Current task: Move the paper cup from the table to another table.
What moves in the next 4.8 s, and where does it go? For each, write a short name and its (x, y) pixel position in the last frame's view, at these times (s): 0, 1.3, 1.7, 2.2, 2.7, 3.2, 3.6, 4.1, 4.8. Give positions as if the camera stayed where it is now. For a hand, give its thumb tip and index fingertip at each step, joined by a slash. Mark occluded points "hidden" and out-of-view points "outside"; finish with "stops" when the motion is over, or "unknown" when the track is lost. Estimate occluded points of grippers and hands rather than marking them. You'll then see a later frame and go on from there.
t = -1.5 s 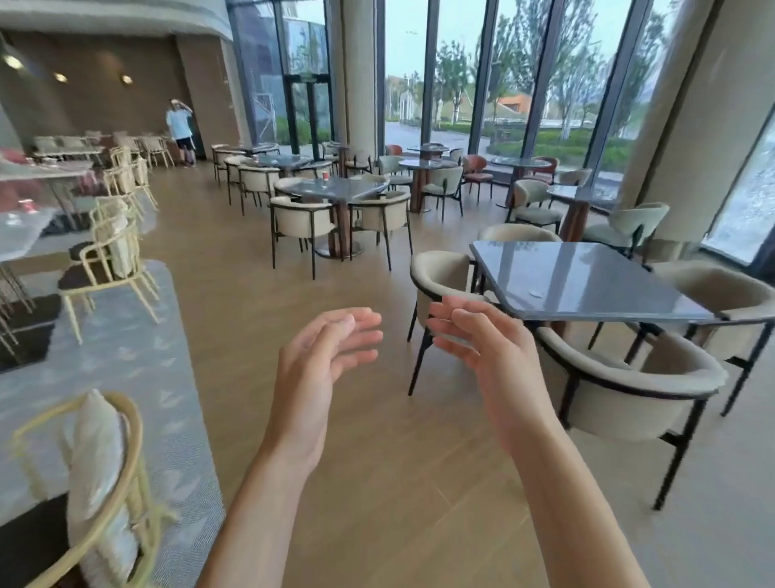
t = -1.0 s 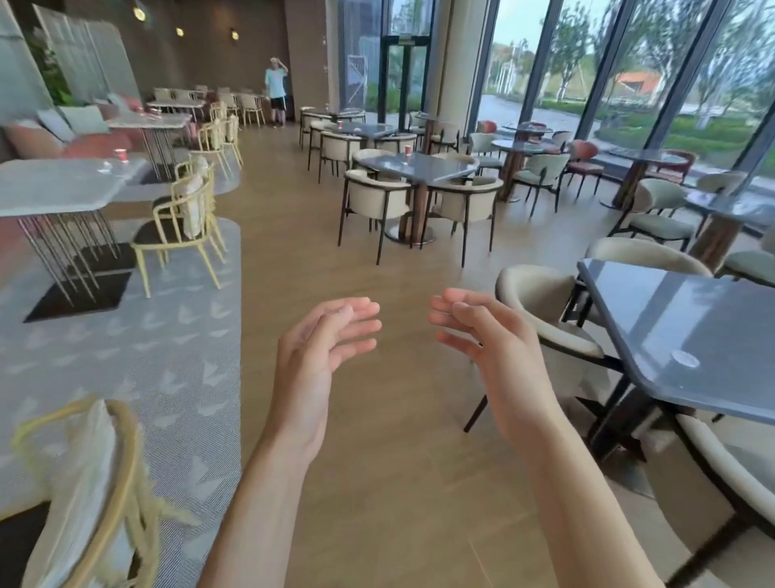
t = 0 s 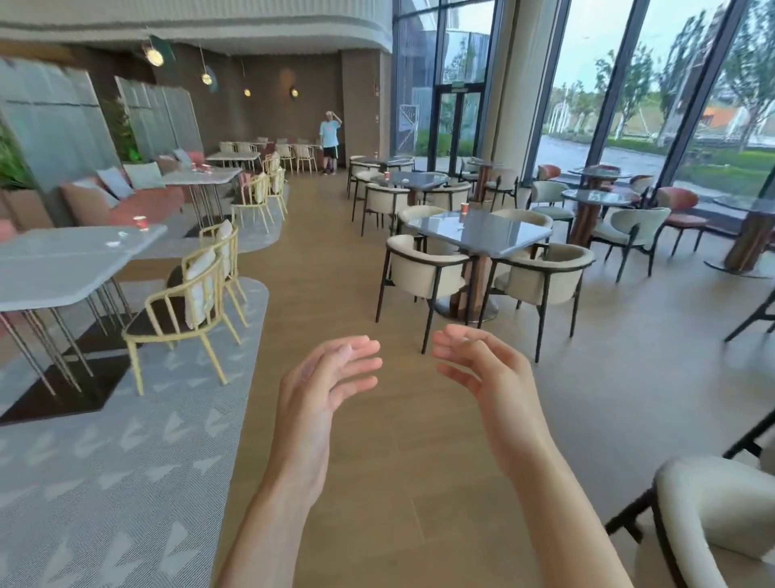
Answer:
left hand: (350, 349)/(369, 347) (310, 187)/(316, 189) (295, 183)/(299, 185) (301, 167)/(306, 170) (313, 160)/(316, 161) (332, 164)/(335, 163) (352, 156)/(355, 158) (368, 153)/(370, 155) (412, 156)/(414, 158)
right hand: (459, 344)/(443, 333) (349, 192)/(348, 193) (331, 186)/(328, 186) (333, 175)/(330, 173) (339, 165)/(337, 165) (354, 167)/(353, 166) (369, 163)/(368, 162) (386, 160)/(385, 159) (419, 164)/(420, 163)

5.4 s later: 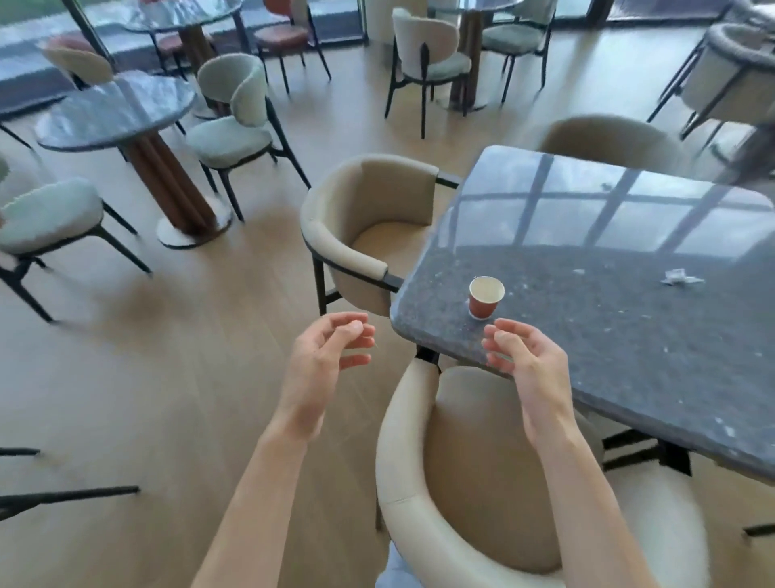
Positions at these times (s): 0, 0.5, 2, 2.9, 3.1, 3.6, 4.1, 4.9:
red paper cup: (486, 297) (486, 297) (626, 363) hidden hidden hidden hidden outside
left hand: (352, 329)/(367, 325) (448, 274)/(448, 268) (602, 337)/(633, 335) unknown
right hand: (500, 336)/(495, 325) (498, 318)/(514, 309) (577, 357)/(646, 363) unknown

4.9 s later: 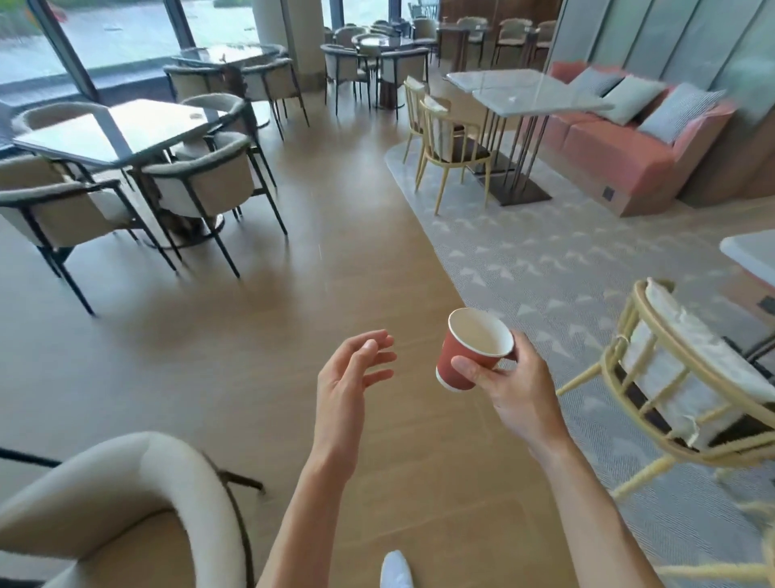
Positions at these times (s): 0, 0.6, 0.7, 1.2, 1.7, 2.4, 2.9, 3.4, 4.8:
red paper cup: (472, 348) (428, 177) (423, 155) (393, 102) (365, 68) (345, 42) (340, 29) (349, 25) (394, 11)
left hand: (371, 345)/(388, 339) (372, 162)/(382, 165) (367, 137)/(377, 142) (352, 96)/(360, 100) (331, 58)/(337, 62) (324, 38)/(327, 38) (321, 24)/(325, 26) (334, 20)/(337, 22) (384, 9)/(387, 11)
right hand: (452, 364)/(477, 329) (416, 182)/(431, 169) (413, 161)/(425, 150) (386, 107)/(394, 98) (358, 69)/(368, 68) (342, 43)/(347, 42) (336, 29)/(343, 29) (345, 24)/(351, 25) (390, 11)/(397, 11)

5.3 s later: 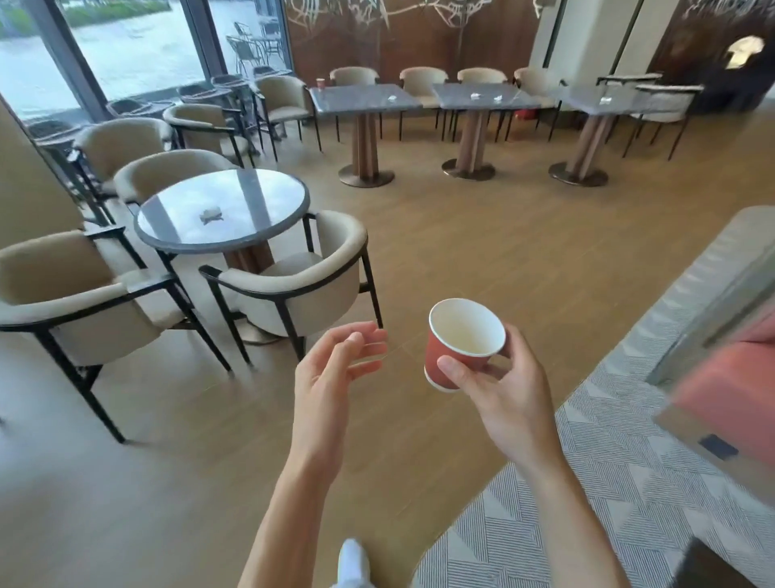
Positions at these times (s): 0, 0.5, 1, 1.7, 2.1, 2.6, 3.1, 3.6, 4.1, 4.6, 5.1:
red paper cup: (463, 343) (445, 164) (459, 125) (426, 91) (396, 77) (350, 55) (314, 70) (289, 55) (272, 42) (277, 42) (296, 46)
left hand: (355, 340)/(378, 330) (384, 156)/(396, 156) (423, 121)/(430, 121) (399, 93)/(404, 91) (372, 75)/(376, 75) (333, 51)/(334, 54) (296, 66)/(299, 65) (276, 49)/(278, 51) (261, 41)/(263, 40) (263, 37)/(265, 38) (291, 42)/(294, 44)
right hand: (439, 364)/(469, 324) (434, 173)/(452, 159) (449, 129)/(462, 121) (422, 93)/(427, 90) (391, 82)/(396, 75) (349, 56)/(349, 54) (311, 72)/(313, 68) (286, 56)/(290, 55) (269, 40)/(273, 42) (274, 45)/(278, 39) (294, 52)/(301, 47)

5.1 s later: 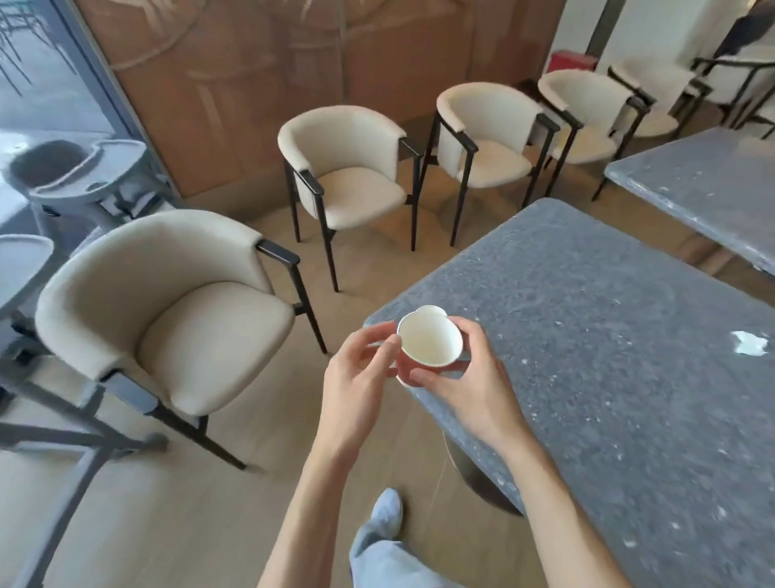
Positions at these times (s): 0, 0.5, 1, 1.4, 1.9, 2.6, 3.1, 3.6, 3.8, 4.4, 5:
red paper cup: (427, 344) (458, 278) (438, 303) (429, 302) (429, 302) hidden hidden hidden hidden hidden hidden
left hand: (394, 338)/(402, 328) (441, 275)/(446, 268) (421, 299)/(430, 293) (416, 301)/(421, 295) (509, 285)/(521, 289) unknown
right hand: (410, 378)/(440, 323) (437, 289)/(472, 269) (419, 316)/(455, 302) (419, 325)/(456, 315) (542, 362)/(574, 363) unknown

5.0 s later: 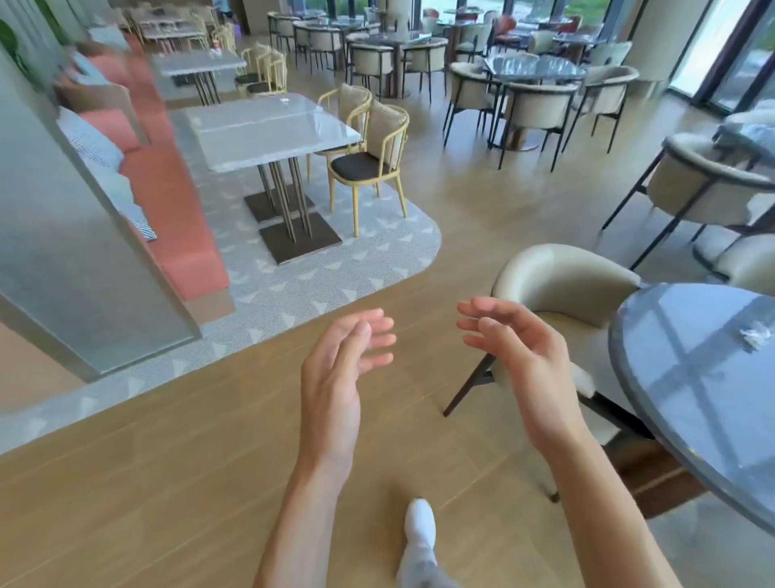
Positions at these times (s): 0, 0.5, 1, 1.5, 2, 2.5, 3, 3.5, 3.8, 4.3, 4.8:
left hand: (362, 329)/(385, 317) (369, 121)/(380, 123) (392, 52)/(400, 55) (429, 14)/(436, 18) outside/(452, 1) outside outside outside outside outside outside
right hand: (486, 321)/(471, 308) (443, 134)/(436, 130) (441, 57)/(436, 53) (465, 21)/(463, 18) (481, 5)/(477, 2) outside outside outside outside outside outside

